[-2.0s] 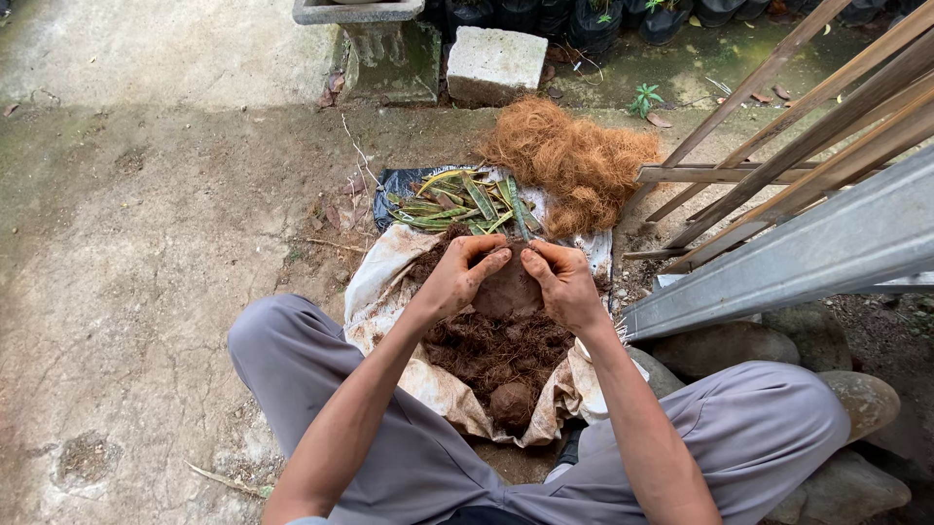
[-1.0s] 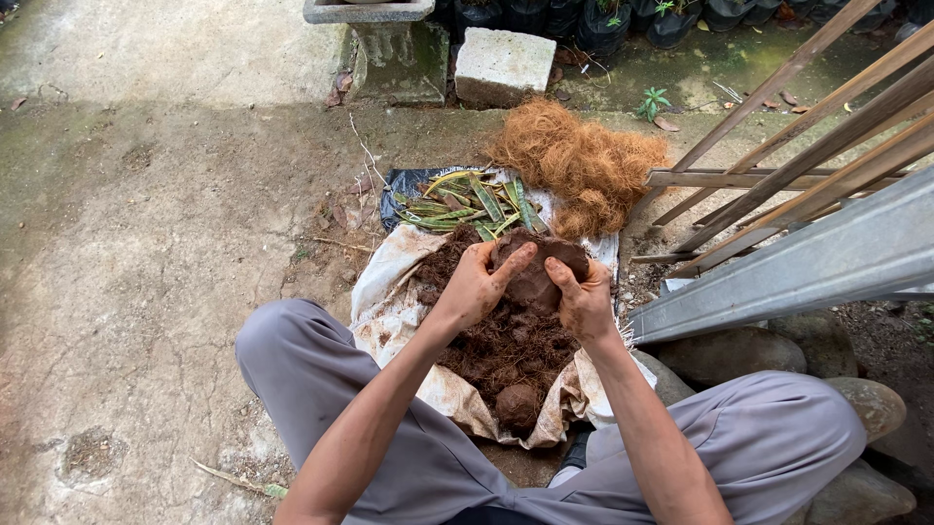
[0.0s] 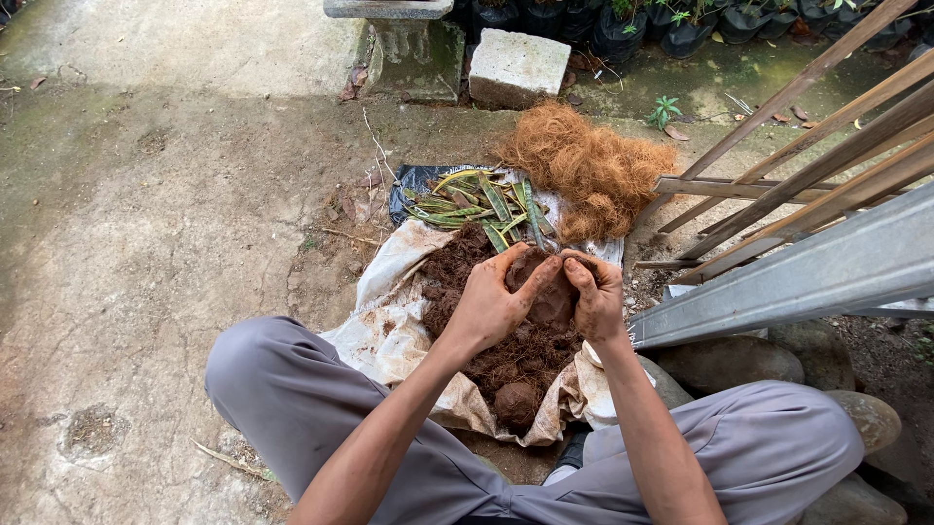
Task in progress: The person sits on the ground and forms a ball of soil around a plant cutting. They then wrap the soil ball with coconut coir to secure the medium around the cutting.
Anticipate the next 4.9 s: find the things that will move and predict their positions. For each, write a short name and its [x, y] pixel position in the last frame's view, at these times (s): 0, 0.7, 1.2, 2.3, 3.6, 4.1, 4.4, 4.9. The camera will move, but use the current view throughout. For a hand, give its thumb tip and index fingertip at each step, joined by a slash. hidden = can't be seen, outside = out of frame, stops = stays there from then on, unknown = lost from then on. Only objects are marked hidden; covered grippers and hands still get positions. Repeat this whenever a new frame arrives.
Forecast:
flattened slab of brown clay soil: [544, 290] [535, 284] [522, 275] [531, 256] [534, 255] [535, 261] [529, 259] [527, 261]
left hand: [554, 269]/[545, 267] [541, 261]/[541, 258] [511, 241]/[529, 265] [528, 251]/[530, 258] [534, 258]/[538, 277] [524, 259]/[512, 294] [508, 256]/[511, 288] [506, 246]/[496, 283]
right hand: [573, 267]/[559, 259] [556, 259]/[543, 264] [541, 252]/[529, 261] [547, 263]/[533, 261] [535, 270]/[528, 269] [546, 273]/[536, 280] [533, 271]/[534, 278] [518, 275]/[523, 277]

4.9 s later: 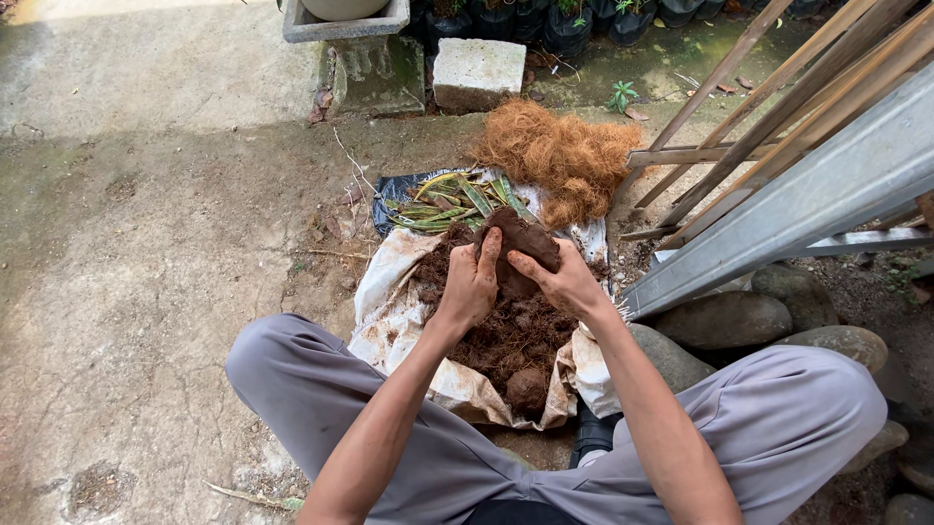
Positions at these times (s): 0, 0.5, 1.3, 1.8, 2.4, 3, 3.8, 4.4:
flattened slab of brown clay soil: [518, 248] [514, 252] [505, 242] [504, 248] [516, 253] [505, 250] [504, 243] [498, 247]
left hand: [497, 235]/[492, 273] [494, 241]/[498, 269] [496, 239]/[496, 247] [481, 224]/[482, 259] [484, 238]/[480, 280] [483, 223]/[489, 253] [490, 214]/[498, 225] [486, 212]/[501, 225]
right hand: [512, 263]/[516, 265] [527, 256]/[517, 261] [514, 235]/[507, 241] [535, 233]/[533, 259] [562, 231]/[561, 271] [527, 238]/[519, 246] [511, 236]/[509, 237] [509, 244]/[502, 249]

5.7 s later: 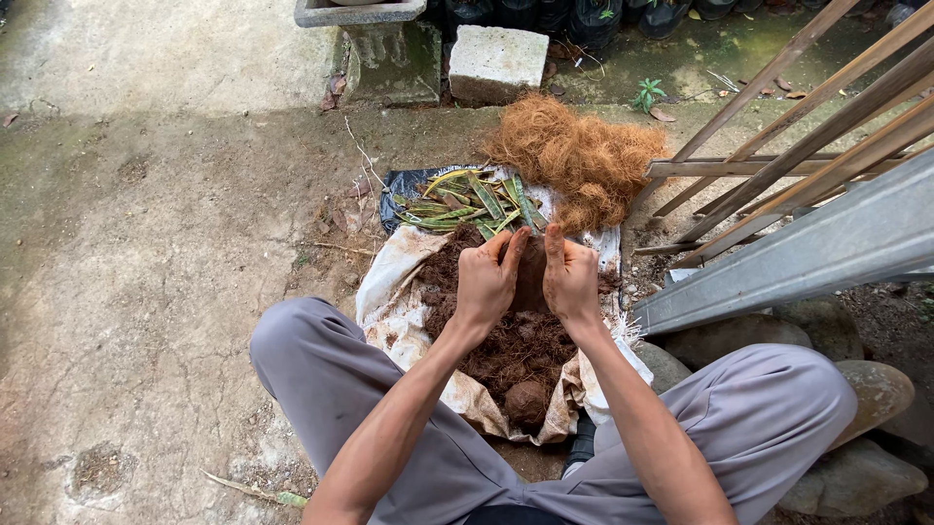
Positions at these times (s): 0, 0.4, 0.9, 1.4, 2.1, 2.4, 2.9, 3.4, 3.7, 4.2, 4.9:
flattened slab of brown clay soil: [531, 271] [548, 257] [529, 248] [517, 238] [522, 255] [526, 246] [541, 242] [544, 247] [535, 250] [528, 248] [497, 212]
left hand: [524, 236]/[522, 261] [525, 239]/[525, 263] [501, 225]/[507, 249] [479, 223]/[503, 238] [482, 218]/[499, 247] [467, 214]/[501, 239] [505, 235]/[517, 233] [513, 231]/[528, 224] [495, 217]/[502, 252] [507, 222]/[522, 236] [472, 203]/[483, 197]
right hand: [552, 235]/[558, 276] [595, 225]/[583, 271] [520, 244]/[521, 241] [504, 265]/[506, 285] [531, 245]/[542, 278] [546, 231]/[539, 265] [560, 229]/[565, 264] [562, 242]/[549, 256] [550, 241]/[547, 268] [561, 217]/[563, 255] [560, 207]/[546, 206]

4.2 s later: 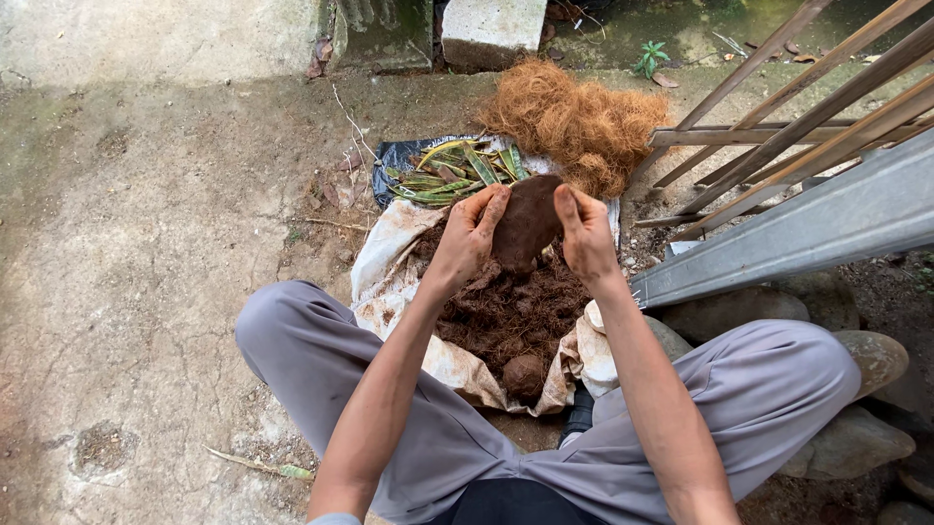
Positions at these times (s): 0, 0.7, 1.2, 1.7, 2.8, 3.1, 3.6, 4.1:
flattened slab of brown clay soil: [527, 222] [495, 184] [477, 178] [478, 189] [470, 187] [466, 185] [473, 189] [463, 196]
snake plant cutting with soil ball: [521, 173] [521, 173] [537, 225] [540, 233] [509, 160] [502, 165] [504, 165] [484, 171]
left hand: [505, 196]/[521, 210] [468, 176]/[479, 169] [459, 175]/[461, 170] [445, 178]/[458, 167] [473, 181]/[467, 160] [479, 181]/[483, 156] [487, 184]/[493, 151] [501, 206]/[498, 174]
right hand: [561, 189]/[562, 229] [560, 179]/[545, 178] [503, 267]/[512, 230] [508, 284]/[498, 240] [495, 226]/[523, 162] [492, 230]/[515, 170] [496, 230]/[519, 169] [487, 239]/[523, 154]

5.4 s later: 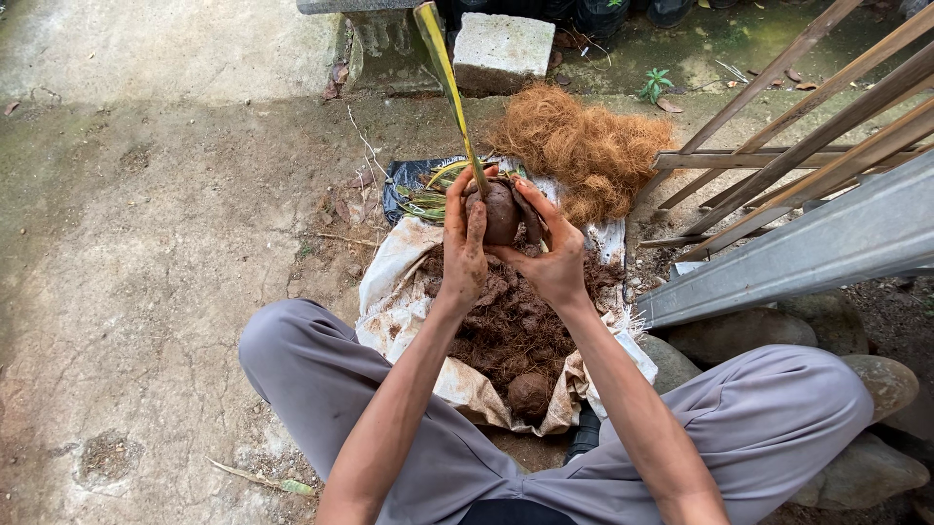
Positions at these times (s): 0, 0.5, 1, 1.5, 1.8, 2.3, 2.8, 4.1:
flattened slab of brown clay soil: [527, 216] [502, 235] [541, 239] [573, 225] [564, 220] [538, 215] [530, 207] [522, 240]
snake plant cutting with soil ball: [487, 197] [468, 214] [521, 207] [564, 181] [557, 172] [534, 164] [549, 161] [527, 197]
left hand: [477, 209]/[476, 173] [471, 221]/[482, 195] [502, 196]/[528, 183] [544, 166]/[574, 159] [527, 164]/[550, 132] [516, 164]/[522, 146] [471, 156]/[530, 120] [508, 187]/[526, 181]
right hand: [488, 248]/[521, 185] [540, 193]/[501, 189] [562, 192]/[513, 202] [604, 172]/[555, 181] [596, 167]/[551, 176] [556, 175]/[524, 163] [570, 182]/[540, 163] [534, 213]/[508, 207]

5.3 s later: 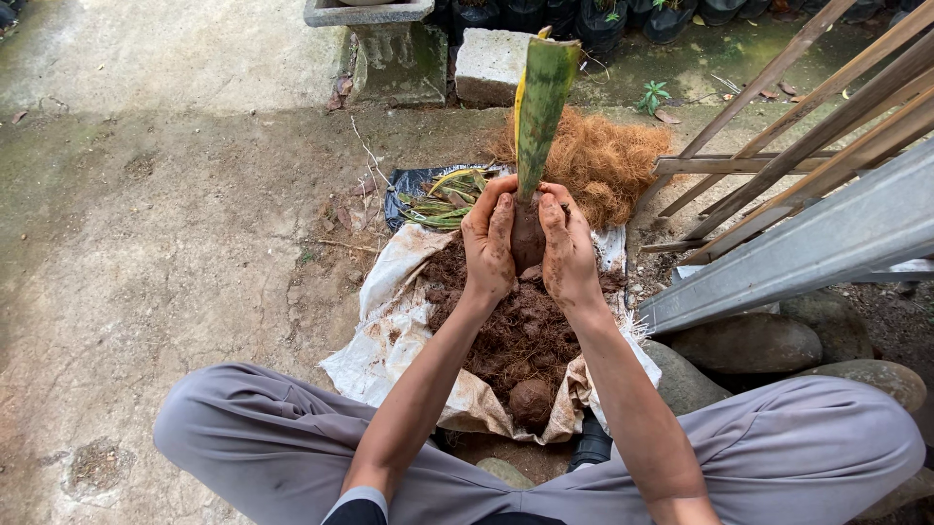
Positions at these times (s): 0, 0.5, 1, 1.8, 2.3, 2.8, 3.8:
flattened slab of brown clay soil: [527, 241] [520, 238] [532, 229] [527, 236] [522, 238] [530, 239] [505, 232]
snake plant cutting with soil ball: [525, 203] [521, 204] [525, 200] [518, 207] [514, 205] [522, 209] [488, 194]
left hand: [511, 198]/[528, 181] [505, 196]/[524, 180] [497, 199]/[532, 182] [492, 189]/[534, 191] [493, 188]/[533, 190] [502, 191]/[540, 191] [469, 181]/[503, 181]
right hand: [547, 199]/[525, 189] [539, 201]/[523, 189] [573, 200]/[538, 178] [560, 199]/[526, 188] [537, 219]/[525, 194] [568, 201]/[534, 191] [542, 236]/[527, 188]

